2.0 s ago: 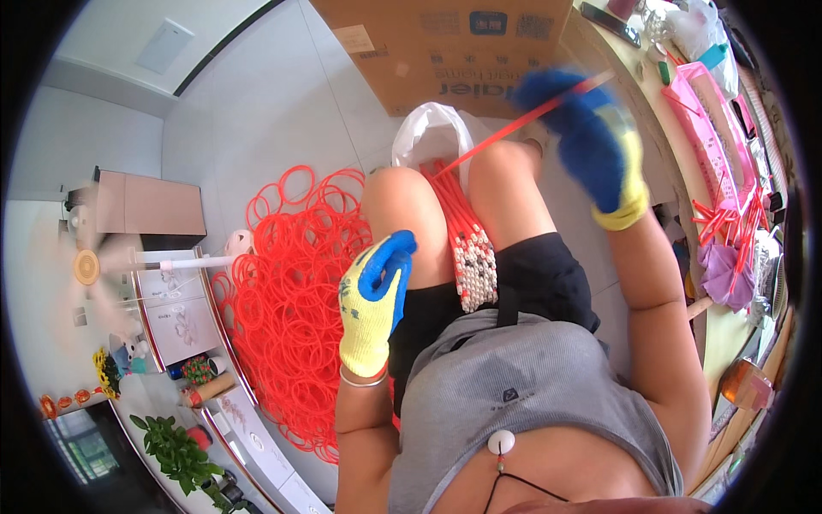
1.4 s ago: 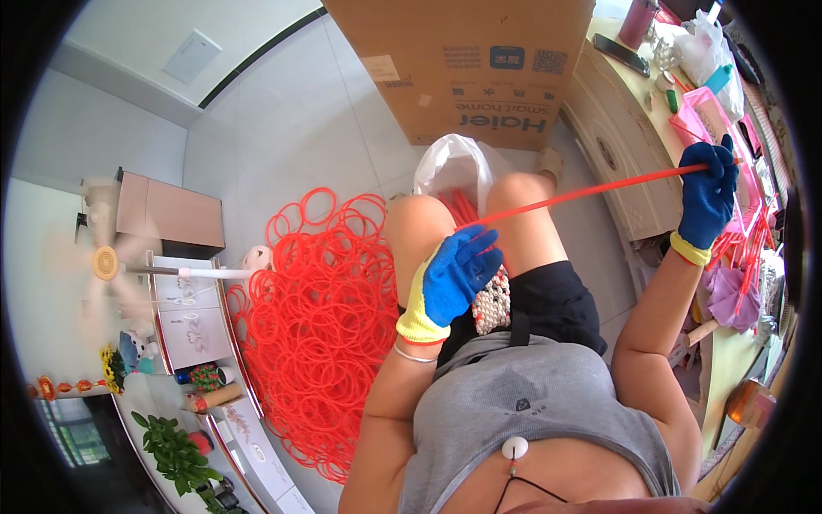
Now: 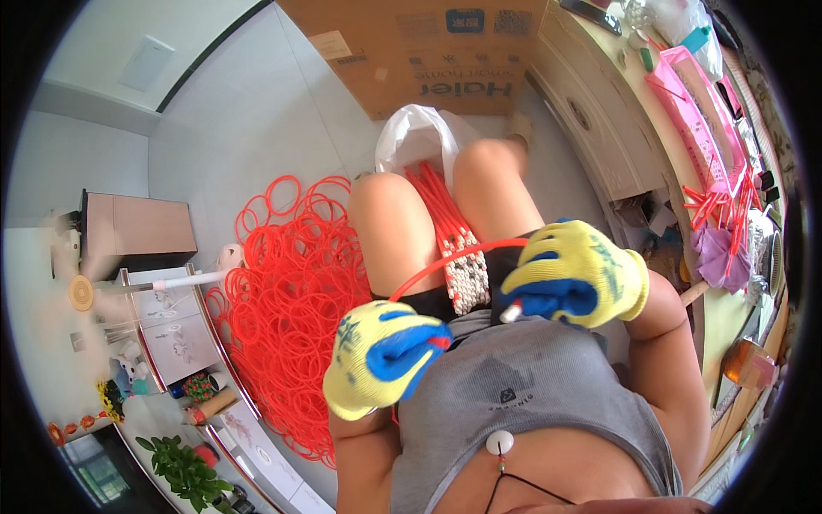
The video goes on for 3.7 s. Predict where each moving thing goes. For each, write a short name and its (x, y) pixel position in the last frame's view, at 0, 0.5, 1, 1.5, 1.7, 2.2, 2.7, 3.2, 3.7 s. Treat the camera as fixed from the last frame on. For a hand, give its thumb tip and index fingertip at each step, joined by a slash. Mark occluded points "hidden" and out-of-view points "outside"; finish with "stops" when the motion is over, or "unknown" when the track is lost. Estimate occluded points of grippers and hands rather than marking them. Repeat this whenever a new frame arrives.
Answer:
red plastic tube: (456, 254) (467, 248) (465, 245) (285, 263) hidden hidden hidden hidden hidden
red plastic tube: hidden hidden hidden hidden hidden (433, 173) (544, 153) (467, 226) (462, 264)
small white connector plug: hidden hidden hidden hidden hidden hidden hidden (634, 115) (492, 332)
left hand: (442, 350)/(441, 331) (458, 321)/(458, 305) (463, 321)/(464, 308) (277, 323)/(267, 319) (272, 340)/(258, 337) (346, 283)/(340, 264) (386, 214)/(415, 185) (273, 255)/(290, 264) (444, 347)/(445, 327)
right hand: (540, 319)/(510, 291) (522, 313)/(504, 297) (516, 323)/(492, 317) (494, 223)/(471, 206) (477, 237)/(453, 222) (465, 176)/(450, 160) (729, 117)/(726, 96) (630, 120)/(630, 115) (522, 331)/(498, 306)

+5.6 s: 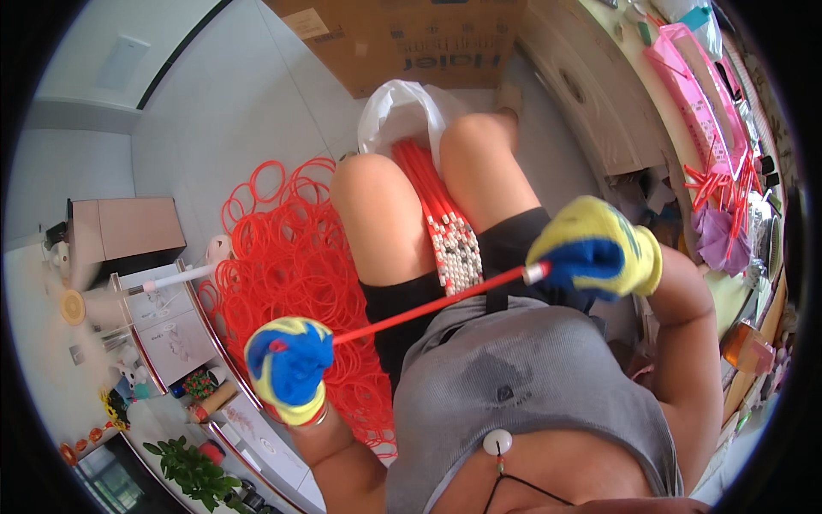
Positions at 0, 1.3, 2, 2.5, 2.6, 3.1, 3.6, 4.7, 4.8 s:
red plastic tube: (424, 310) (557, 272) (760, 198) (740, 204) (740, 204) hidden hidden hidden hidden
small white connector plug: (536, 272) (449, 297) hidden hidden hidden (660, 259) (584, 189) hidden hidden
left hand: (317, 340)/(336, 338) (423, 295)/(428, 258) (563, 302)/(576, 270) (644, 341)/(651, 338) (650, 334)/(656, 335) (634, 191)/(668, 210) (597, 178)/(599, 148) (300, 271)/(333, 245) (301, 270)/(335, 245)
right hand: (543, 299)/(516, 279) (720, 233)/(699, 226) unknown

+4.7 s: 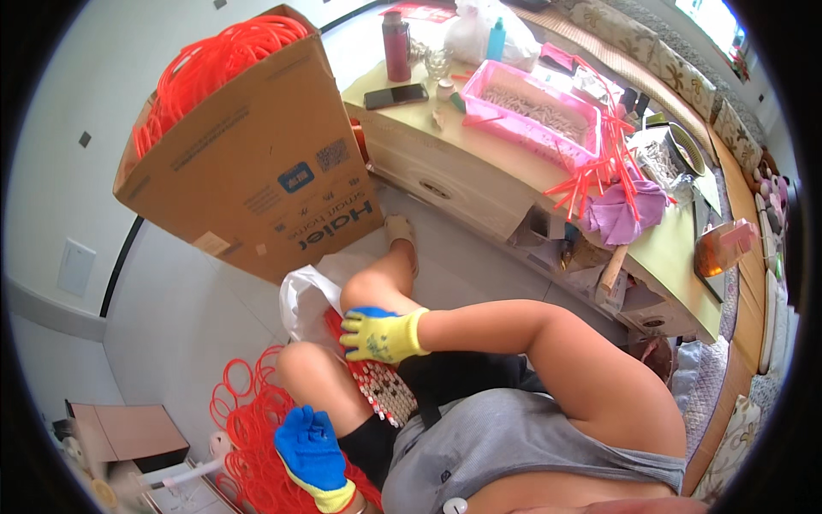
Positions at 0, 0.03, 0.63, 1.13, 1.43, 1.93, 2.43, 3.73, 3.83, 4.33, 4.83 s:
red plastic tube: hidden hidden (332, 265) (360, 307) (339, 319) (299, 357) (304, 380) (355, 374) (355, 376) (352, 386) (305, 388)
left hand: (276, 441)/(291, 417) (277, 440)/(293, 416) (283, 432)/(299, 405) (268, 402)/(262, 373) (234, 427)/(228, 414) (216, 447)/(209, 442) (201, 467)/(232, 480) (381, 435)/(377, 426) (380, 433)/(377, 423) (380, 443)/(372, 435) (343, 450)/(332, 439)
right hand: (387, 362)/(356, 359) (387, 363)/(355, 360) (364, 197)/(333, 201) (493, 158)/(482, 150) (451, 178)/(436, 181) (435, 182)/(420, 166) (418, 191)/(414, 190) (422, 414)/(393, 413) (416, 413)/(386, 411) (423, 417)/(393, 420) (385, 418)/(327, 415)

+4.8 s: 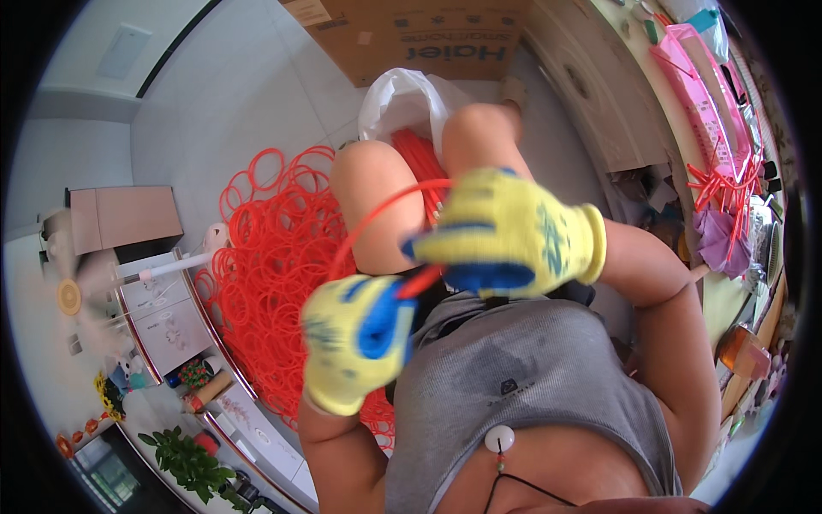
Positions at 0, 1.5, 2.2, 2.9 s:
red plastic tube: hidden (507, 135) (498, 122) (470, 143)
left hand: (394, 303)/(390, 283) (327, 193)/(347, 154) (284, 218)/(288, 187) (279, 225)/(279, 194)
right hand: (475, 284)/(419, 249) (703, 119)/(697, 92) (643, 92)/(640, 70) (644, 89)/(640, 87)

